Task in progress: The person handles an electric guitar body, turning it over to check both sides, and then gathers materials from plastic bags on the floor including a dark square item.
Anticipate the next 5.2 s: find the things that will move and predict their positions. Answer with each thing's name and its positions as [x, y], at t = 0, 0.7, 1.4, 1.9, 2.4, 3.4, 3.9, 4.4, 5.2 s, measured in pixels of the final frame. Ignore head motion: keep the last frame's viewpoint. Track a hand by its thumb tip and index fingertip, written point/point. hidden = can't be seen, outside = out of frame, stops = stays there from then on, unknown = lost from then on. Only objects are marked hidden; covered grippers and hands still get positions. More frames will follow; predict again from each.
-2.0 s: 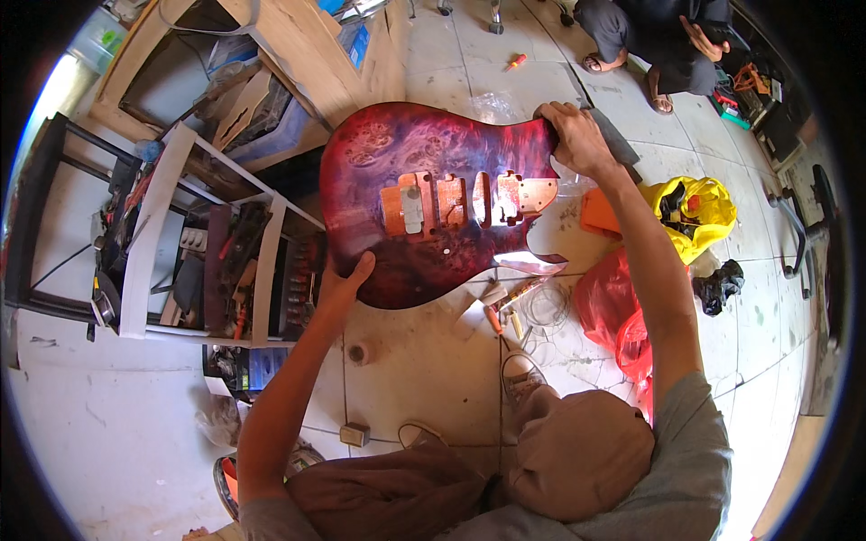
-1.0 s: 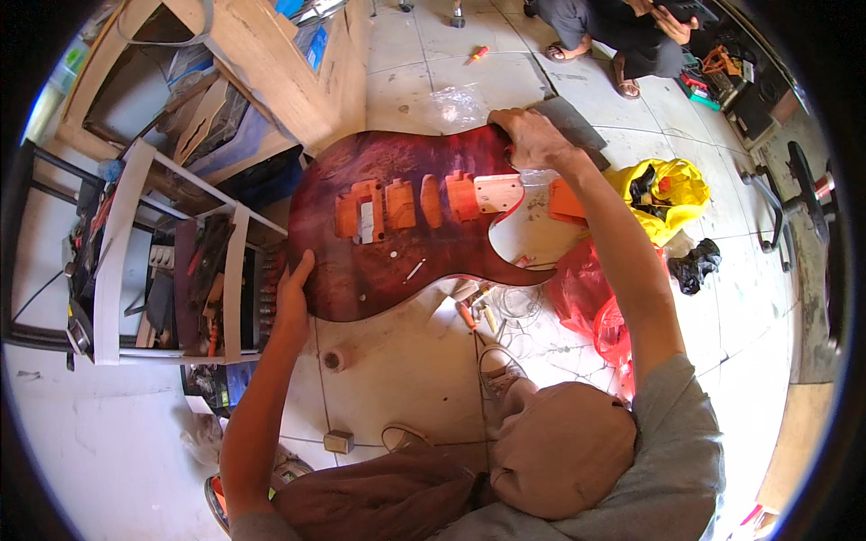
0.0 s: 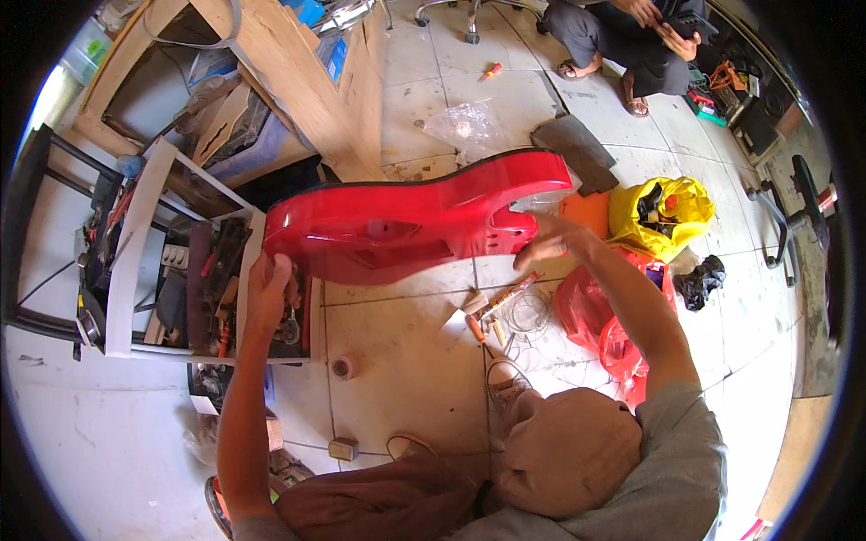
red and purple electric guitar body: [410, 226] [399, 255] [462, 155] [432, 160] [441, 207] [413, 209] [407, 208] [411, 214] [422, 211]
left hand: [281, 253]/[297, 256] [262, 242]/[300, 232] [335, 218]/[341, 180] [326, 191]/[345, 177] [314, 213]/[354, 208] [288, 215]/[328, 207] [288, 216]/[327, 206] [294, 210]/[332, 206] [301, 206]/[341, 200]
right hand: [517, 264]/[505, 246] [526, 294]/[517, 280] [617, 75]/[649, 72] [584, 36]/[549, 52] [594, 102]/[539, 118] [605, 95]/[524, 103] [597, 97]/[520, 105] [585, 93]/[514, 116] [598, 101]/[524, 117]

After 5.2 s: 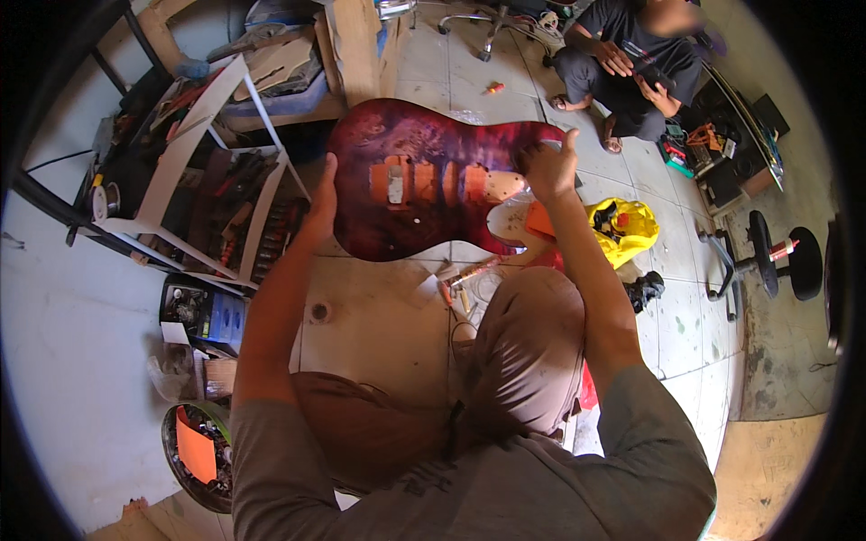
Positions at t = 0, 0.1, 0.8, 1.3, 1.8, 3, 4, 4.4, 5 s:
left hand: [329, 154]/[355, 161] [321, 157]/[342, 160] [331, 153]/[346, 162] [327, 158]/[340, 163] [325, 157]/[336, 169] [316, 158]/[332, 171] unknown
right hand: [576, 129]/[518, 130] [570, 129]/[513, 135] [571, 130]/[521, 142] [565, 130]/[517, 139] [563, 128]/[513, 141] [565, 126]/[517, 136] [558, 123]/[515, 136] stops

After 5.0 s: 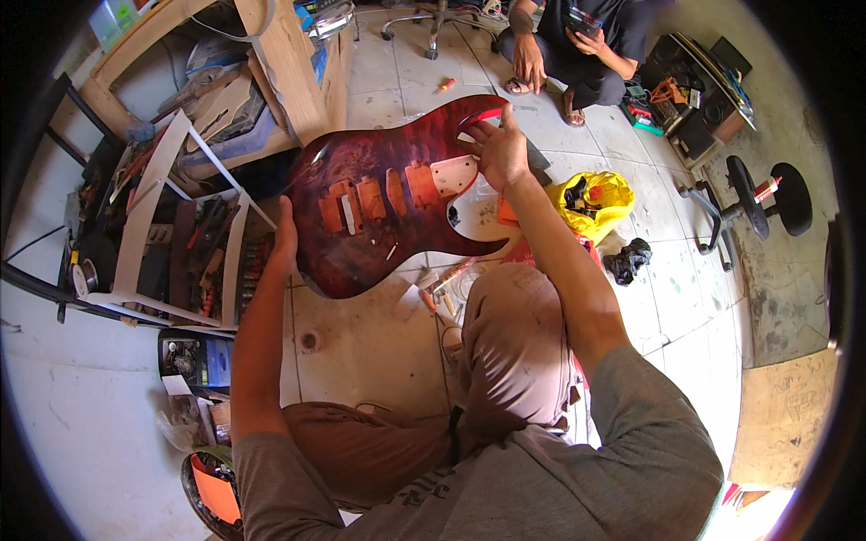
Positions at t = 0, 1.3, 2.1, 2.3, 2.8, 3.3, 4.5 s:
left hand: [282, 192]/[305, 205] [288, 202]/[303, 219] [291, 205]/[310, 222] [297, 204]/[312, 223] [289, 206]/[315, 222] [276, 204]/[292, 222] [324, 205]/[320, 204]
right hand: [510, 104]/[467, 120] [456, 149]/[449, 121] [464, 109]/[454, 108] [471, 107]/[452, 108] [451, 140]/[450, 99] [450, 175]/[452, 109] [462, 137]/[482, 134]

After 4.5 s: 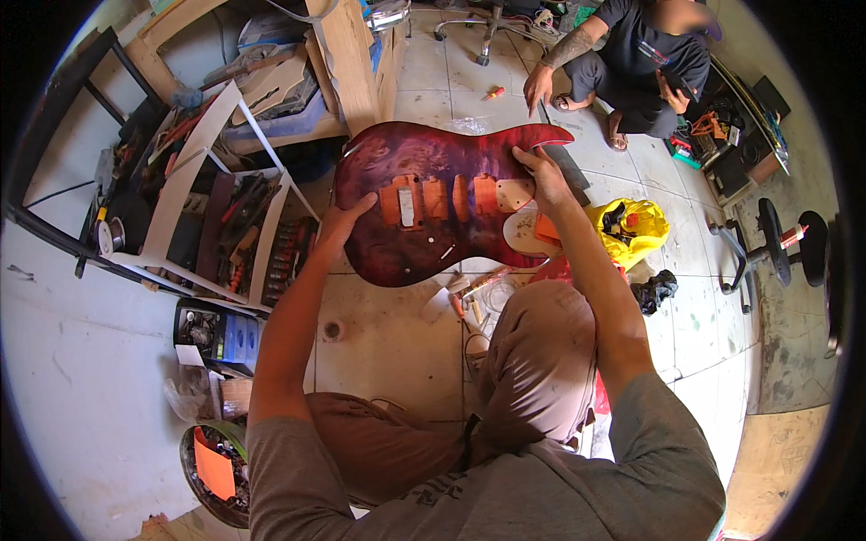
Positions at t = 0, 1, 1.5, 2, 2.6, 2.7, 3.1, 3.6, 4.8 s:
red and purple electric guitar body: [438, 200] [492, 187] [510, 176] [503, 166] [501, 168] [500, 170] [497, 169] [499, 165] [505, 164]
left hand: [370, 197]/[365, 195] [437, 215]/[412, 186] [465, 235]/[481, 233] [448, 248]/[482, 244] [443, 241]/[479, 236] [443, 242]/[480, 236] [443, 239]/[477, 234] [434, 221]/[460, 208] [434, 220]/[466, 212]
right hand: [516, 149]/[533, 148] [583, 145]/[566, 144] [611, 159]/[604, 144] [622, 178]/[618, 145] [625, 176]/[618, 140] [627, 178]/[618, 141] [621, 174]/[614, 138] [620, 160]/[620, 119] [650, 163]/[613, 134]

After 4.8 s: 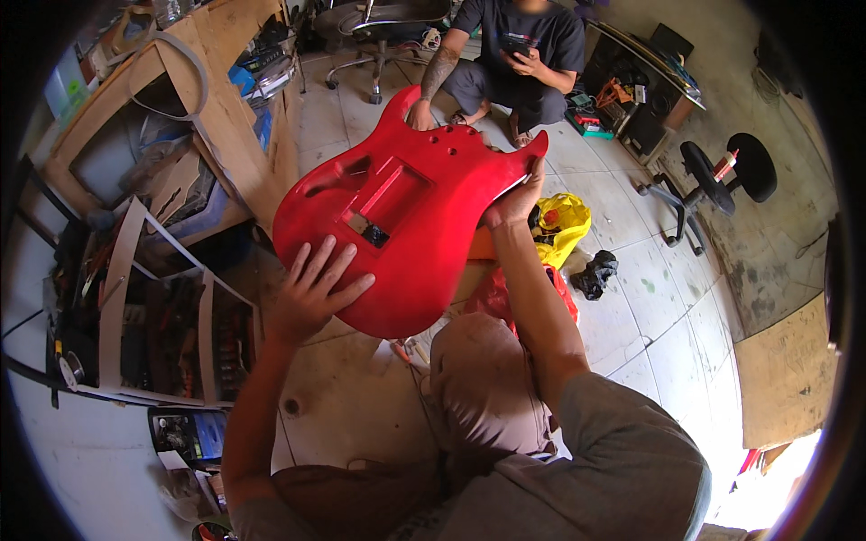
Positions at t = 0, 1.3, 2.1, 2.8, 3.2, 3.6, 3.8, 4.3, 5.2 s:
red and purple electric guitar body: [392, 214] [383, 231] [382, 233] [384, 231] [381, 224] [401, 220] [377, 240] [364, 258] [368, 254]
left hand: [340, 289]/[366, 274] [365, 314]/[393, 303] unknown
right hand: [544, 161]/[499, 144] [560, 159]/[509, 130] [556, 156]/[507, 131] [560, 156]/[505, 135] [550, 151]/[514, 131] [507, 138]/[480, 135] [479, 150]/[457, 161] [447, 170]/[443, 187] [453, 172]/[443, 183]

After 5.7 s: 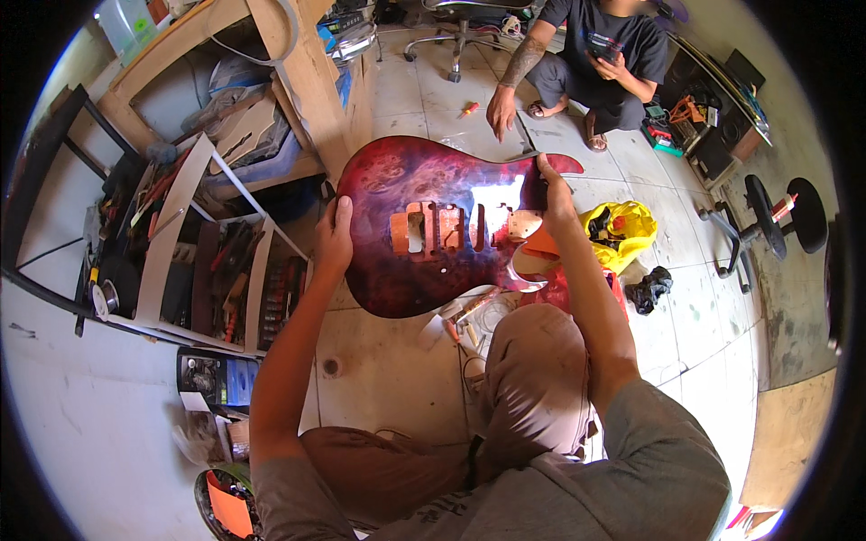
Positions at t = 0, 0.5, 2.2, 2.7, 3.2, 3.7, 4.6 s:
red and purple electric guitar body: [444, 223] [437, 229] [443, 239] [446, 243] [446, 246] [453, 247] [446, 254]
left hand: [339, 199]/[347, 198] [333, 202]/[344, 206] [345, 211]/[358, 224] [367, 220]/[371, 219] [371, 229]/[372, 225] [381, 231]/[377, 225] [378, 237]/[378, 235]
right hand: [538, 156]/[523, 166] [540, 150]/[535, 173] [528, 172]/[517, 178] [530, 178]/[522, 181] [528, 181]/[521, 184] [533, 186]/[529, 193] [522, 200]/[516, 208]

